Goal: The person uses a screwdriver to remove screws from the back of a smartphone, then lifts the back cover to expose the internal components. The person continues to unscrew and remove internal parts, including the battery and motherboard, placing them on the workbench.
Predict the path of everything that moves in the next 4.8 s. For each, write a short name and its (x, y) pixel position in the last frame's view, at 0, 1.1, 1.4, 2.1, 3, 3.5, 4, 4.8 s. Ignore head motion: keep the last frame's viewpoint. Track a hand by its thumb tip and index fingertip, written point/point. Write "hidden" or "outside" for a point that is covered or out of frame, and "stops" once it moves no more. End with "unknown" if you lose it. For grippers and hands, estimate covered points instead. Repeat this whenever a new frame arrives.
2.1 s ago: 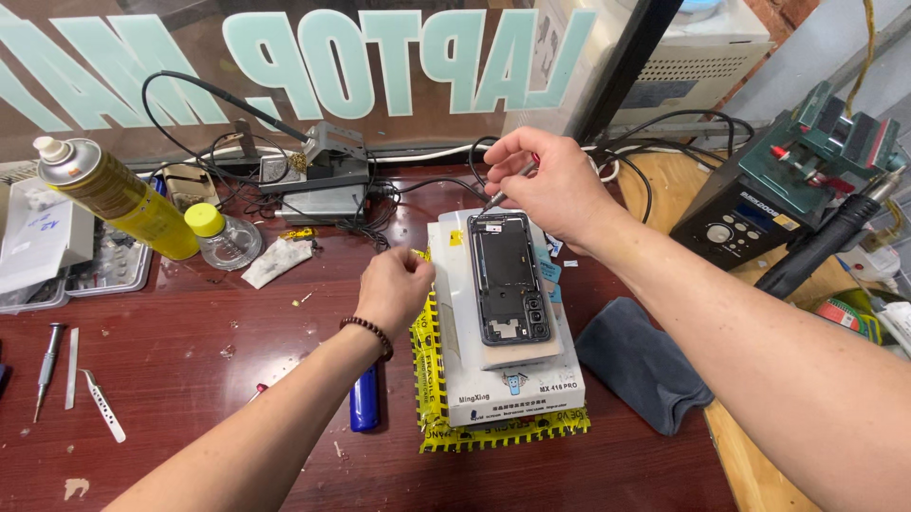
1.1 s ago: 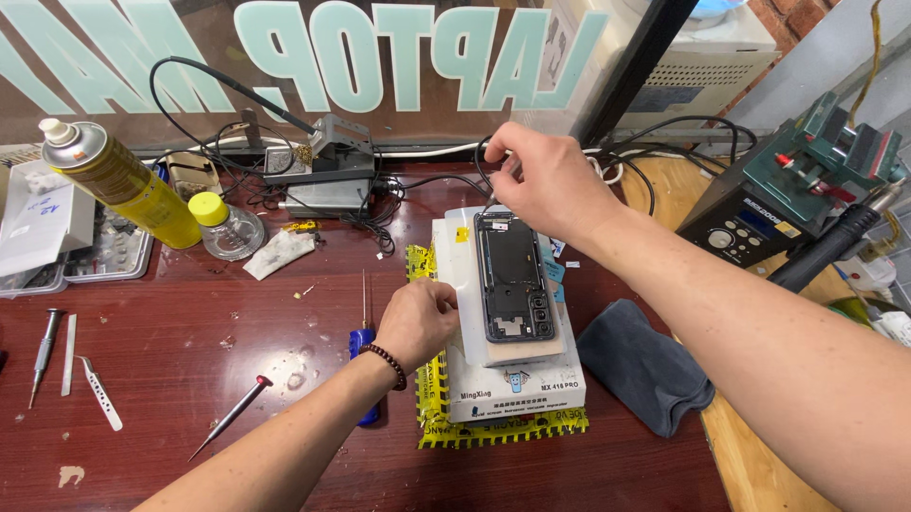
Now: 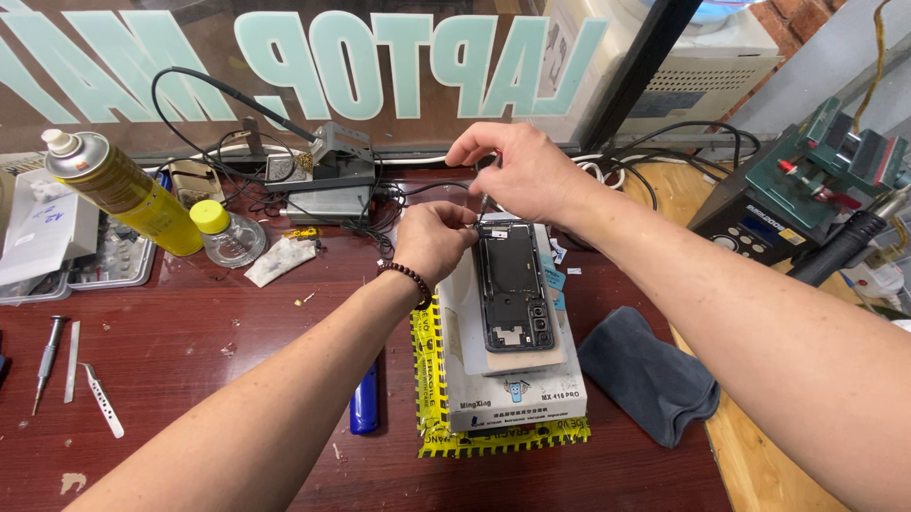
silver screwdriver with red cap: (485, 199) (525, 180) (542, 198) (545, 198) (544, 198) (525, 211) (524, 205) (524, 195)
left hand: (474, 234)/(470, 221) (467, 224)/(463, 224) (434, 266)/(430, 269) (470, 311)/(463, 307) (451, 233)/(453, 225) (502, 235)/(503, 223) stops
right hand: (478, 168)/(456, 162) (527, 163)/(508, 146) (546, 178)/(529, 164) (548, 178)/(531, 163) (546, 176)/(532, 165) (520, 181)/(522, 169) (514, 185)/(488, 174) (516, 189)/(504, 171)

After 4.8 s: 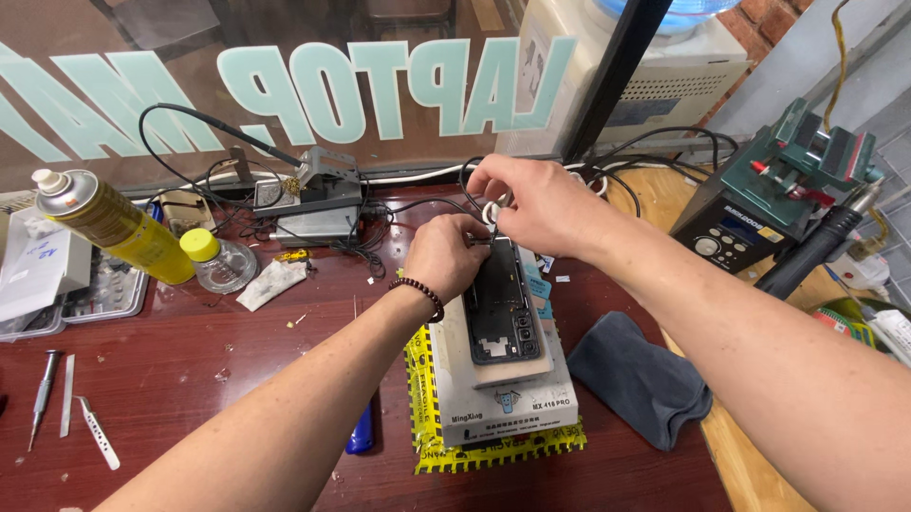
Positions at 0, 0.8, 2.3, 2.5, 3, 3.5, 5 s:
silver screwdriver with red cap: (501, 209) (505, 221) (561, 200) (560, 202) (544, 211) (527, 212) (524, 214)
left hand: (484, 250)/(483, 235) (485, 249)/(486, 234) (505, 230)/(521, 204) (501, 236)/(512, 208) (414, 243)/(407, 215) (439, 294)/(434, 263) (430, 283)/(429, 273)
right hand: (493, 204)/(480, 187) (499, 201)/(487, 191) (552, 180)/(550, 174) (555, 180)/(550, 175) (541, 189)/(536, 184) (523, 202)/(517, 189) (517, 187)/(494, 176)

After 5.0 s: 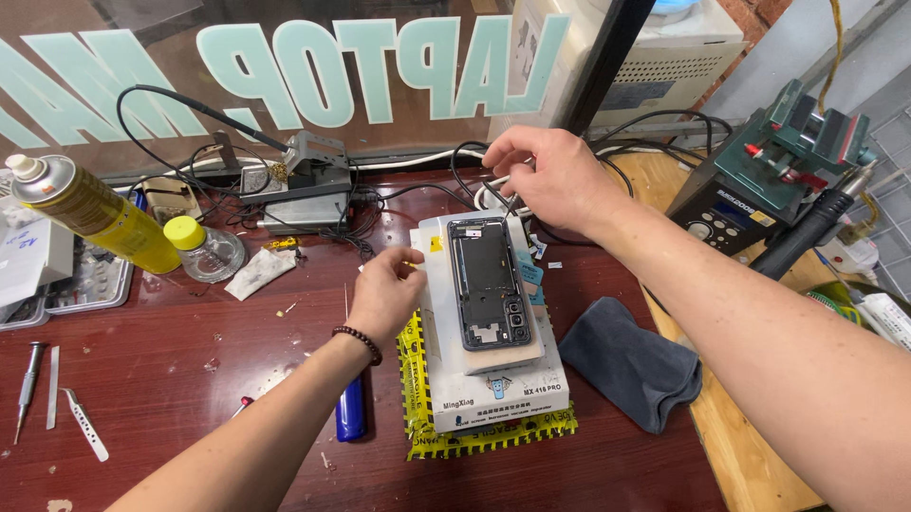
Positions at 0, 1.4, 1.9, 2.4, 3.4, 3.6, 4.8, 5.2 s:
silver screwdriver with red cap: (515, 199) (549, 185) (514, 197) (514, 196) (499, 202) stops
left hand: (421, 270)/(420, 260) (491, 202)/(495, 154) (409, 271)/(402, 235) (440, 290)/(431, 238) (458, 291)/(437, 268) (451, 289)/(435, 260) (473, 222)/(470, 162) (474, 223)/(469, 161)
right hand: (508, 172)/(484, 160) (551, 170)/(543, 153) (515, 180)/(505, 163) (514, 177)/(507, 162) (494, 178)/(503, 169) (485, 192)/(486, 171) (487, 183)/(462, 171) (499, 181)/(471, 173)

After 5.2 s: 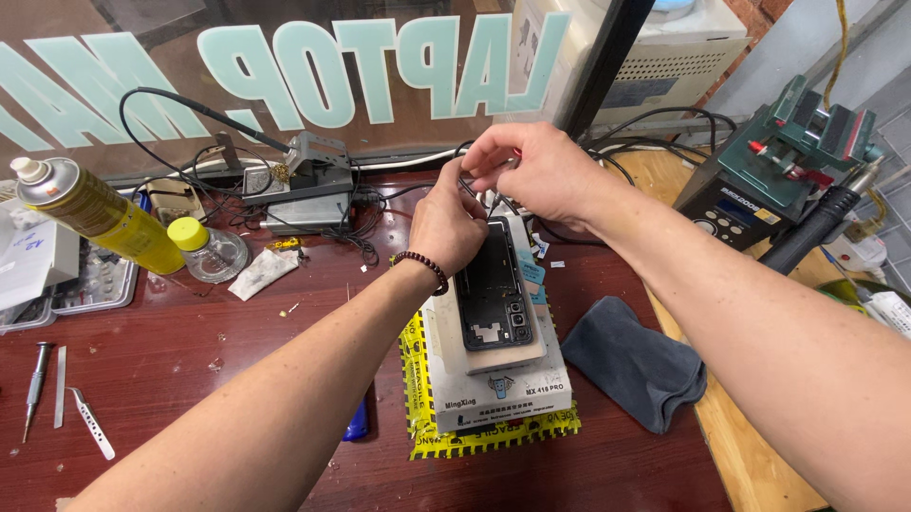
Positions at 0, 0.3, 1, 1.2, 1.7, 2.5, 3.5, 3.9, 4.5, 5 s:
silver screwdriver with red cap: (497, 198) (508, 193) (572, 232) (573, 230) (541, 222) (343, 343) stops
curved metal tweezers: (93, 424) (93, 424) (93, 424) (93, 424) (93, 424) (93, 424) (452, 217) (551, 274) (532, 293) (540, 300)
left hand: (475, 223)/(469, 161) (474, 219)/(466, 155) (417, 284)/(409, 239) (450, 290)/(434, 249) (410, 260)/(407, 247) (300, 353)/(287, 361) (482, 236)/(471, 241) (456, 301)/(449, 294) (465, 316)/(453, 296) (465, 316)/(454, 296)
right hand: (499, 180)/(470, 173) (512, 176)/(493, 162) (582, 200)/(576, 194) (584, 199)/(577, 192) (550, 178)/(542, 179) (385, 268)/(377, 258) (475, 260)/(458, 233) (564, 287)/(554, 285) (541, 299)/(529, 290) (552, 305)/(540, 296)

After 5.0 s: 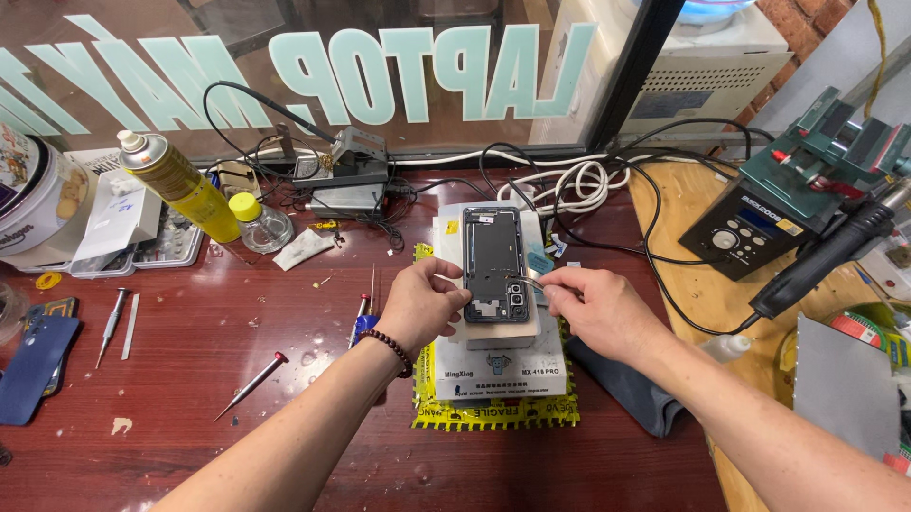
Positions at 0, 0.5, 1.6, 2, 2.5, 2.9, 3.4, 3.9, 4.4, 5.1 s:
curved metal tweezers: (535, 283) (538, 282) (547, 288) (546, 287) (545, 291) (547, 291) (543, 264) (542, 251) (521, 199) (495, 175)
black inner phone cover plate: (494, 266) (494, 266) (494, 266) (494, 266) (494, 266) (494, 266) (502, 257) (490, 254) (493, 243) (459, 236)
left hand: (468, 296)/(461, 279) (448, 280)/(456, 271) (520, 325)/(510, 278) (525, 325)/(509, 277) (525, 327)/(507, 275) (525, 313)/(514, 274) (508, 305)/(491, 248) (479, 251)/(483, 263) (482, 248)/(485, 258) (446, 241)/(448, 243)
right hand: (549, 291)/(540, 284) (553, 293)/(541, 286) (553, 299)/(543, 292) (554, 298)/(546, 300) (552, 293)/(540, 309) (551, 296)/(540, 307) (521, 281)/(524, 286) (523, 268)/(527, 277) (533, 229)/(540, 214) (494, 190)/(483, 173)

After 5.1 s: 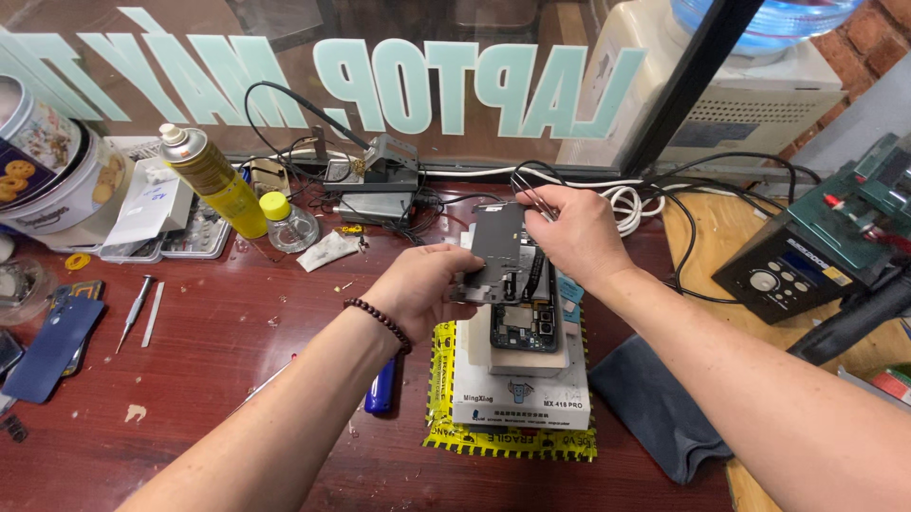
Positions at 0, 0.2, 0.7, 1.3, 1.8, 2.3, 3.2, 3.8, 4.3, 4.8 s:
curved metal tweezers: (535, 198) (495, 187) (352, 269) (346, 234) (586, 277) (578, 285) (583, 296) (583, 300) (595, 277) (576, 279)
black inner phone cover plate: (494, 256) (431, 256) (288, 306) (290, 304) (257, 314) stops
small white box with yellow sticker: (518, 329) (518, 329) (518, 329) (518, 329) (518, 329) (518, 329) (514, 310) (508, 306) stops
left hand: (477, 259)/(479, 261) (411, 263)/(413, 264) (263, 314)/(263, 306) (287, 282)/(285, 274) (472, 290)/(475, 289) (509, 297)/(497, 296) (488, 300)/(488, 300) (487, 297)/(490, 298) (484, 301)/(487, 300) (484, 304)/(479, 302)
right hand: (531, 211)/(521, 193) (469, 208)/(468, 202) (333, 290)/(337, 286) (336, 245)/(333, 255) (564, 289)/(563, 294) (560, 306)/(557, 310) (562, 311)/(562, 320) (561, 311)/(562, 322) (576, 292)/(573, 292) (552, 288)/(551, 287)

